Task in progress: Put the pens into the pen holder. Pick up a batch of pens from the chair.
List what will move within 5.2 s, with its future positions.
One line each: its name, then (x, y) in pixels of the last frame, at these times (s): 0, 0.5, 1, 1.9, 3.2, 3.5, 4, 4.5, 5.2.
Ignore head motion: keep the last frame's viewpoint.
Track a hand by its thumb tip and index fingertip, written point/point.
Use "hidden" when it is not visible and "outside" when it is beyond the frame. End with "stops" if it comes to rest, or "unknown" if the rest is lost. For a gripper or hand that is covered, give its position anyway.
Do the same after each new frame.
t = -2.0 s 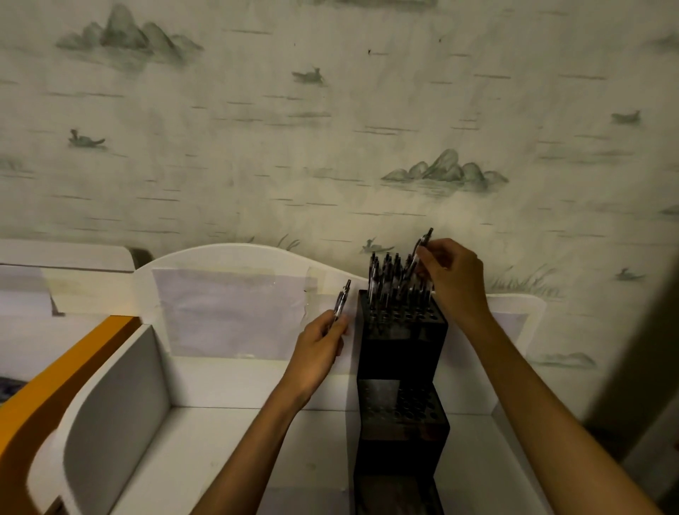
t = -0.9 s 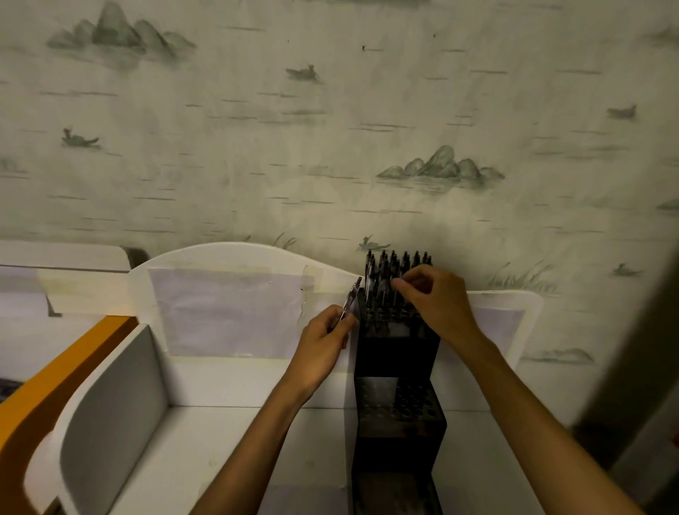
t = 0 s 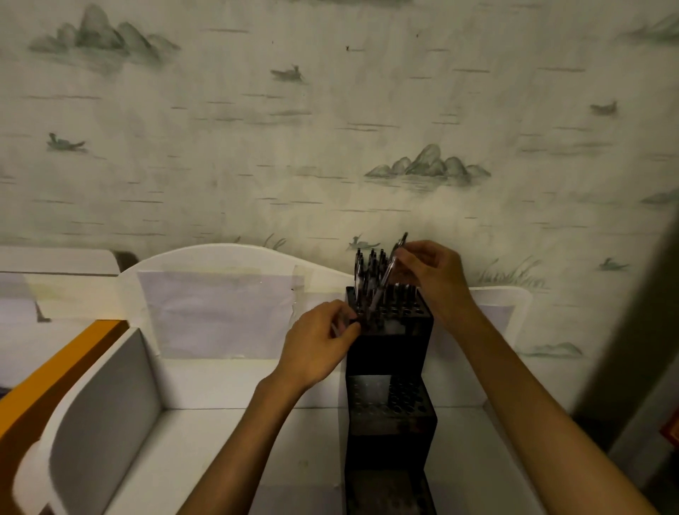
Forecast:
black click pen: (389, 269) (407, 256) (400, 286) hidden hidden hidden hidden hidden hidden
left hand: (358, 320)/(357, 318) (356, 323)/(353, 310) (357, 324)/(354, 311) (175, 386)/(175, 353) outside outside outside outside outside
right hand: (398, 253)/(397, 251) (408, 247)/(412, 244) (396, 277)/(400, 272) (220, 361)/(223, 349) outside outside outside outside outside

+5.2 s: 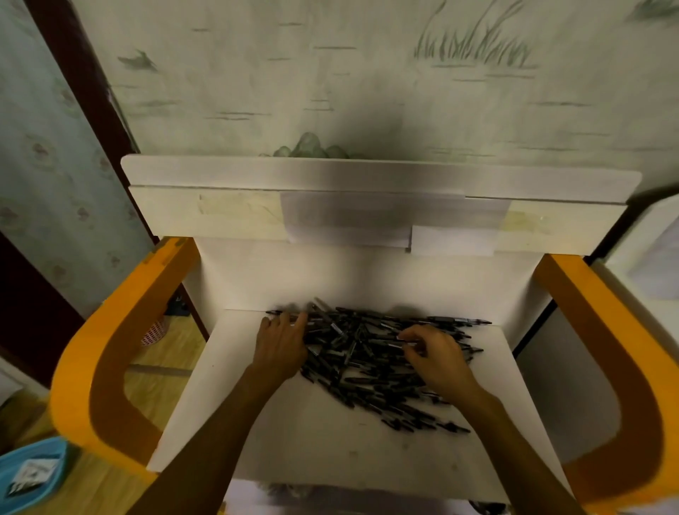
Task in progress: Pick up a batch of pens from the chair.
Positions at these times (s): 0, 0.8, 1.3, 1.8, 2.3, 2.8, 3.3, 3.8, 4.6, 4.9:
bunch of black pens: hidden hidden (329, 330) (347, 339) (368, 333) (377, 344) (385, 353) (406, 376) (291, 345) (291, 372)
left hand: (302, 348)/(300, 318) (348, 349)/(334, 338) (337, 338)/(330, 333) (363, 344)/(347, 350) (383, 347)/(374, 342) (387, 362)/(380, 342) (390, 370)/(384, 360) (413, 391)/(402, 379) (305, 356)/(300, 347) (306, 371)/(306, 374)
right hand: (405, 346)/(398, 335) (416, 351)/(407, 340) (423, 352)/(415, 342) (429, 357)/(420, 347) (440, 356)/(433, 347) (450, 365)/(441, 354) (460, 368)/(451, 358) (461, 371)/(454, 361) (411, 358)/(403, 346) (406, 373)/(398, 359)

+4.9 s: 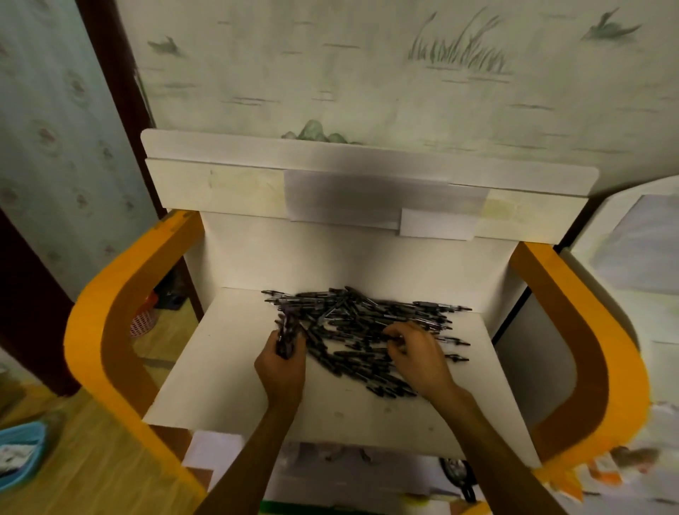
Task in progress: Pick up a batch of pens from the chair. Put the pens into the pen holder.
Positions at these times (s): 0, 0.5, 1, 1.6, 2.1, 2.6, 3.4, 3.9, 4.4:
bunch of black pens: (284, 336) (276, 345) (332, 303) (677, 314) outside outside outside outside outside
left hand: (299, 336)/(298, 338) (293, 341)/(288, 341) (351, 317)/(341, 310) outside outside outside outside outside outside
right hand: (391, 341)/(384, 329) (392, 344)/(386, 331) (426, 328)/(419, 313) outside outside outside outside outside outside

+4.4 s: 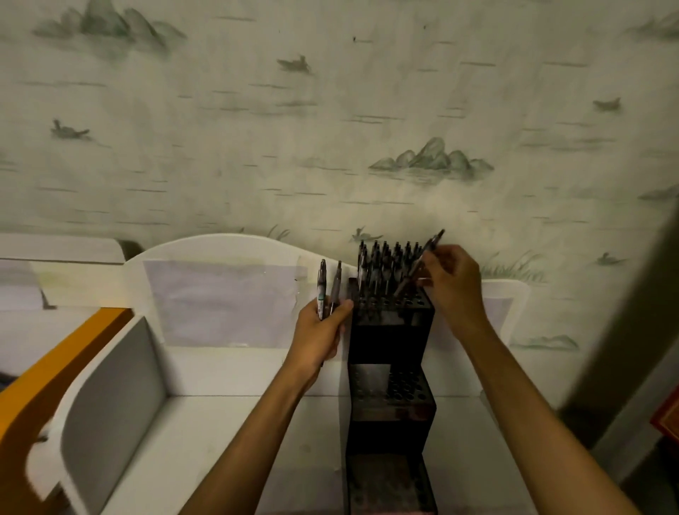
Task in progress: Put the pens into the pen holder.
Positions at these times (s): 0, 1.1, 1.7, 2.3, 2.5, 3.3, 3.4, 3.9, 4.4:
bunch of black pens: (328, 292) (330, 295) (353, 298) (334, 293) (337, 294) (345, 294) (352, 294) (344, 298) (314, 302)
black click pen: (419, 263) (415, 280) hidden hidden hidden hidden hidden hidden hidden
black click pen: hidden hidden (378, 295) (436, 254) (432, 258) (423, 282) hidden hidden hidden
black click pen: hidden hidden hidden hidden hidden hidden hidden (354, 288) (384, 259)
left hand: (346, 300)/(345, 313) (346, 297)/(359, 315) (370, 302)/(377, 310) (347, 307)/(343, 319) (347, 305)/(341, 323) (356, 301)/(363, 315) (359, 303)/(363, 317) (354, 301)/(362, 306) (315, 307)/(322, 317)
right hand: (426, 252)/(427, 253) (412, 277)/(415, 291) (382, 288)/(380, 287) (439, 245)/(440, 245) (435, 250)/(437, 250) (415, 271)/(418, 275) (396, 273)/(396, 277) (352, 288)/(351, 287) (398, 241)/(397, 242)

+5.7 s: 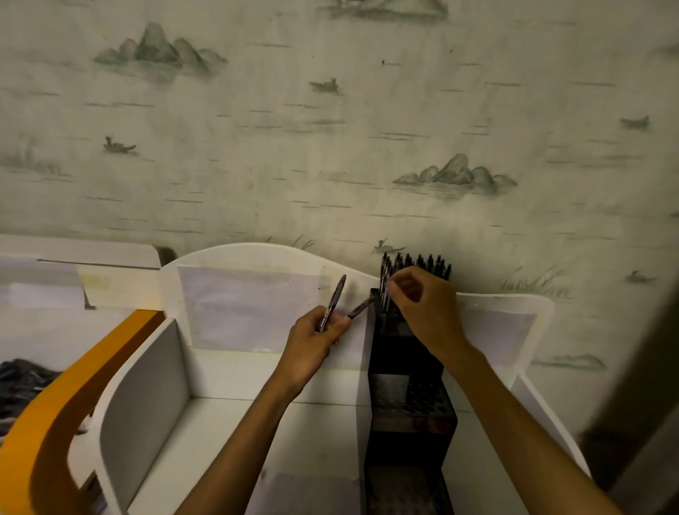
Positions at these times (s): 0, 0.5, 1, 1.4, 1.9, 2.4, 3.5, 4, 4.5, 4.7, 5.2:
bunch of black pens: (338, 308) (338, 328) hidden hidden hidden hidden hidden hidden hidden hidden hidden
black click pen: (333, 302) (339, 322) (378, 277) (421, 263) (406, 276) (400, 296) hidden hidden hidden hidden hidden
black click pen: (360, 309) (345, 331) (344, 309) (350, 309) (354, 309) (357, 308) (360, 315) (424, 261) (417, 275) (416, 277) (411, 298)
left hand: (345, 316)/(345, 324) (354, 325)/(352, 325) (333, 317)/(332, 324) (339, 318)/(338, 324) (344, 318)/(343, 324) (347, 316)/(347, 321) (371, 322)/(358, 305) (359, 318)/(356, 300) (359, 325)/(355, 305) (360, 325)/(356, 307) (360, 332)/(357, 313)
right hand: (389, 283)/(389, 280) (345, 314)/(341, 304) (403, 283)/(392, 280) (409, 280)/(416, 276) (399, 291)/(403, 286) (394, 301)/(397, 302) (379, 318)/(374, 312) (416, 277)/(422, 275) (411, 287)/(415, 286) (410, 290)/(413, 288) (408, 310)/(411, 306)

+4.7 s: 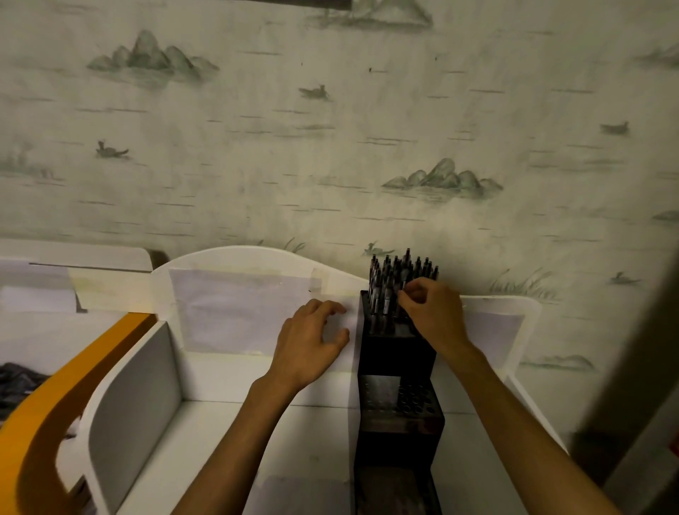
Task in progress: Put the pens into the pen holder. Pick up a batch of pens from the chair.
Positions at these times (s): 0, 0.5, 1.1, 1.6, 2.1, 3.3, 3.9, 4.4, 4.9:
black click pen: (404, 279) (400, 300) hidden hidden hidden hidden hidden hidden hidden
left hand: (348, 327)/(344, 308) (348, 333)/(345, 315) (272, 364)/(273, 337) outside outside outside outside outside outside
right hand: (397, 292)/(401, 290) (396, 311)/(400, 307) (297, 357)/(298, 345) outside outside outside outside outside outside

